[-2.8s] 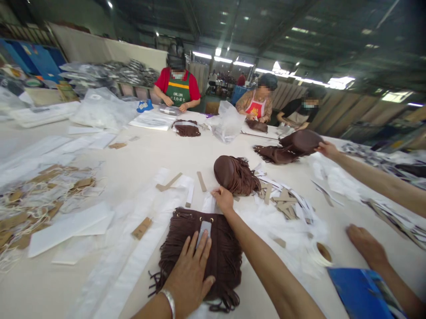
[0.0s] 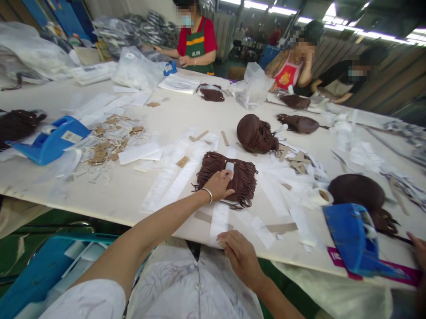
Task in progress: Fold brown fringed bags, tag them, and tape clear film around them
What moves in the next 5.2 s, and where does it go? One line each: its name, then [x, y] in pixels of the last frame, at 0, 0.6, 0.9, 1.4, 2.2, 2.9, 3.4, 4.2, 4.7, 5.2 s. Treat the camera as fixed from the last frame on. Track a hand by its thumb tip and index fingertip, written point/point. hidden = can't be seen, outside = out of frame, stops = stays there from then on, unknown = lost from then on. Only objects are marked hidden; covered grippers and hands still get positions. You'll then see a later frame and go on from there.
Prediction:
clear film strip: [220, 219] [221, 225] [222, 223] [223, 222] hidden [229, 180] [229, 182] [230, 177] stops
left hand: [234, 191]/[234, 174] [234, 190]/[235, 173] [234, 191]/[235, 174] [235, 190]/[235, 173] [234, 190]/[235, 173] [223, 178]/[231, 174] [225, 177]/[230, 164] [232, 180]/[235, 169] stops
right hand: [226, 245]/[218, 243] [226, 251]/[222, 256] [232, 249]/[229, 253] [230, 251]/[227, 249] unknown

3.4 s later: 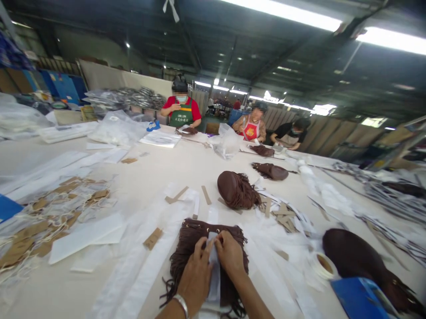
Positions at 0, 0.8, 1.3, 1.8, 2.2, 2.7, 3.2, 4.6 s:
clear film strip: [214, 269] [215, 258] [214, 254] [215, 254] [215, 257] [216, 257] [213, 260] [212, 259]
left hand: [207, 263]/[213, 241] [217, 268]/[219, 247] [219, 269]/[220, 246] [215, 268]/[220, 246] [216, 267]/[220, 245] [219, 268]/[220, 247] [218, 270]/[215, 255] [204, 241]/[208, 234]
right hand: [219, 238]/[219, 242] [222, 212]/[221, 208] [216, 211]/[215, 212] [217, 209]/[217, 210] [216, 204]/[223, 193] [216, 217]/[216, 214] [217, 254]/[215, 250] [221, 260]/[216, 259]

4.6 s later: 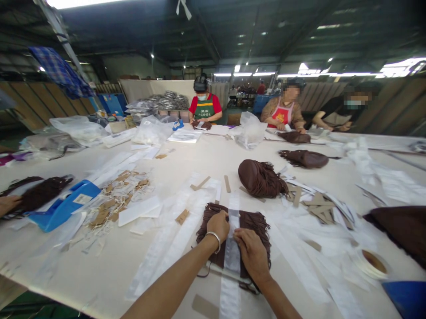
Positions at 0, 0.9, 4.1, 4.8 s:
left hand: [224, 224]/[228, 218] [224, 220]/[229, 216] [227, 254]/[232, 248] [223, 252]/[226, 248]
right hand: [240, 240]/[235, 239] [238, 245]/[231, 242] outside [231, 246]/[230, 246]

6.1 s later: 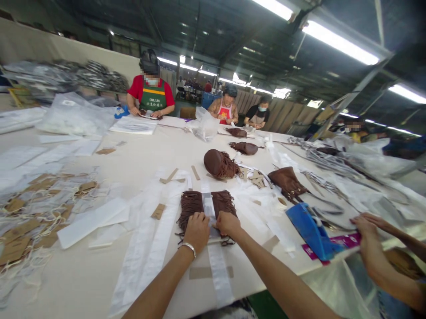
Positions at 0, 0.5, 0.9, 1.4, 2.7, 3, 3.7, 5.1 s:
left hand: [208, 227]/[210, 221] [210, 225]/[214, 217] [210, 242]/[213, 231] [219, 230]/[220, 224] [211, 219]/[213, 222] [214, 221]/[217, 222] [211, 220]/[215, 218] [215, 215]/[216, 214]
right hand: [215, 227]/[219, 225] [213, 194]/[214, 192] [202, 192]/[207, 193] [203, 192]/[206, 192] [219, 202]/[209, 197] [214, 203]/[207, 199] [217, 206]/[209, 203] [221, 191]/[219, 185]

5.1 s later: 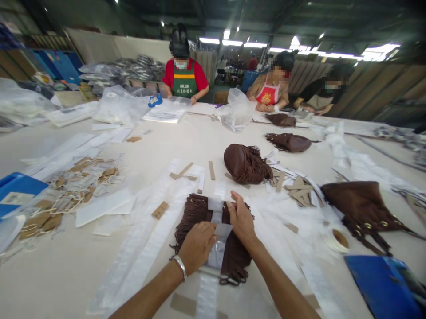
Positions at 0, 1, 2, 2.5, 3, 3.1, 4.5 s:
left hand: [215, 235]/[217, 233] [210, 226]/[212, 209] [212, 229]/[218, 224] [212, 230]/[219, 221] [213, 233]/[220, 224] [213, 233]/[220, 224] [210, 226]/[215, 226]
right hand: [230, 203]/[231, 193] [220, 220]/[219, 222] [225, 219]/[224, 212] [226, 217]/[224, 211] [222, 215]/[224, 212] [222, 215]/[224, 212] [216, 228]/[214, 228]

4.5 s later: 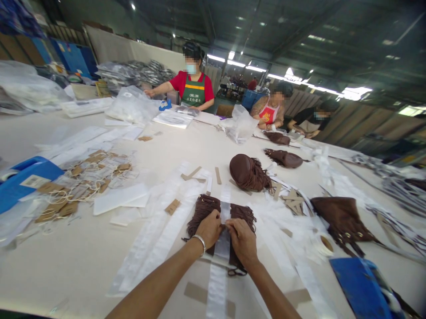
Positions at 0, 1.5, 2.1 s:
left hand: [221, 225]/[225, 226] [216, 216]/[219, 211] [216, 217]/[219, 212]
right hand: [230, 226]/[226, 227] [226, 236]/[224, 234] [226, 239]/[224, 238]

